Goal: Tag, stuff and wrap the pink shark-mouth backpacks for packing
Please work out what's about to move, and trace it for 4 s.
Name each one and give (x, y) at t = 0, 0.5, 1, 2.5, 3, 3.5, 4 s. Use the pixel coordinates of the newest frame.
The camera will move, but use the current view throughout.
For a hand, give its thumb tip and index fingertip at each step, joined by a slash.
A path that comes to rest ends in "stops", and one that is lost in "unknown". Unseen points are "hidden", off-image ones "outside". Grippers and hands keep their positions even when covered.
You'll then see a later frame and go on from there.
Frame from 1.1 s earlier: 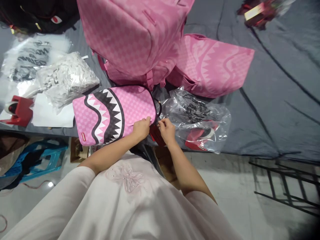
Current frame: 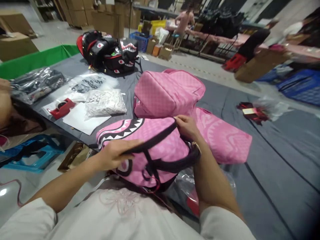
pink shark-mouth backpack with black trim: (145, 150) (123, 142) (129, 130) (133, 130) (129, 120) (132, 120) (126, 118)
red and black hang tags: (145, 169) (121, 161) (82, 148) (106, 158) (85, 159) (95, 140) (92, 140)
left hand: (132, 158)/(142, 142) (125, 119)/(124, 122) (135, 103)/(126, 110) (140, 121)/(136, 121) (124, 102)/(121, 103) (128, 102)/(128, 95) (124, 101)/(125, 93)
right hand: (173, 116)/(176, 123) (153, 108)/(156, 118) (169, 107)/(167, 111) (138, 130)/(136, 134) (142, 140)/(143, 136) (134, 145)/(137, 137) (125, 161)/(128, 152)

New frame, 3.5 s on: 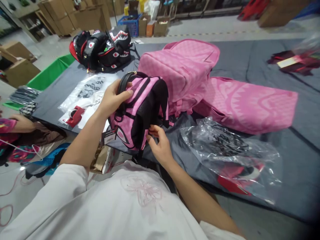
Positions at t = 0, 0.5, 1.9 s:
pink shark-mouth backpack with black trim: (140, 110) (134, 110) (133, 113)
right hand: (148, 134)/(150, 126) (143, 152)/(144, 143) (141, 160)/(141, 152)

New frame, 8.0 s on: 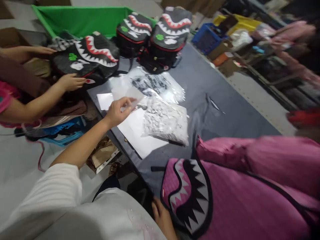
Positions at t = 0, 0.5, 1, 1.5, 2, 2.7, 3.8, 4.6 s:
left hand: (129, 107)/(129, 108) outside outside outside outside outside outside outside
right hand: (149, 193)/(149, 188) outside outside outside outside outside unknown

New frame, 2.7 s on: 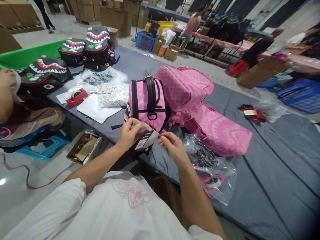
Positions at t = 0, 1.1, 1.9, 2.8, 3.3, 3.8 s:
translucent white wrapping sheet: (145, 137) (144, 139) (148, 130) (151, 129) (153, 131) (151, 128)
red and black hang tags: (144, 140) (161, 152) (148, 135) (139, 135) (143, 137) (141, 138)
left hand: (143, 123)/(139, 125) (155, 124)/(155, 125) (145, 113)/(146, 118) (139, 108)/(137, 116) (138, 115)/(136, 119) (139, 111)/(136, 117)
right hand: (159, 138)/(158, 137) (163, 130)/(163, 134) (160, 124)/(164, 121) (163, 111)/(163, 116) (165, 111)/(164, 116) (162, 112)/(161, 118)

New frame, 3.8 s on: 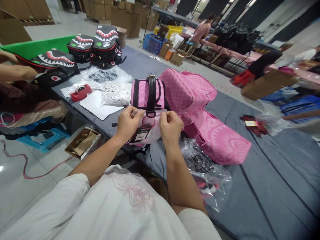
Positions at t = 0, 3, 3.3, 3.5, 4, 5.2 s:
translucent white wrapping sheet: (151, 127) (138, 112) (139, 112) (142, 111) (147, 116) (149, 124)
red and black hang tags: (141, 135) (134, 135) (134, 135) (137, 134) (134, 135) (138, 136)
right hand: (163, 112)/(161, 119) (144, 113)/(145, 112) (144, 112)/(147, 111) (146, 113)/(145, 114) (149, 118)/(150, 110) (155, 115)/(156, 117)

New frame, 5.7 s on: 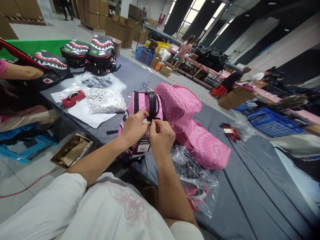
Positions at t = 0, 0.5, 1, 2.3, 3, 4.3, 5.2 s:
translucent white wrapping sheet: (147, 132) (146, 135) (148, 138) (147, 137) (144, 136) (153, 137) (155, 142)
red and black hang tags: (142, 147) (137, 147) (137, 148) (137, 144) (144, 150) (152, 150) (156, 149)
left hand: (147, 122)/(149, 118) (146, 123)/(149, 119) (147, 123)/(149, 118) (142, 120)/(145, 115) (144, 124)/(141, 126) (148, 126)/(146, 127) (155, 122)/(156, 127)
right hand: (155, 123)/(151, 123) (152, 129)/(146, 123) (154, 130)/(153, 118) (151, 128)/(144, 126) (152, 127)/(145, 128) (159, 123)/(155, 127) (161, 125)/(158, 129)

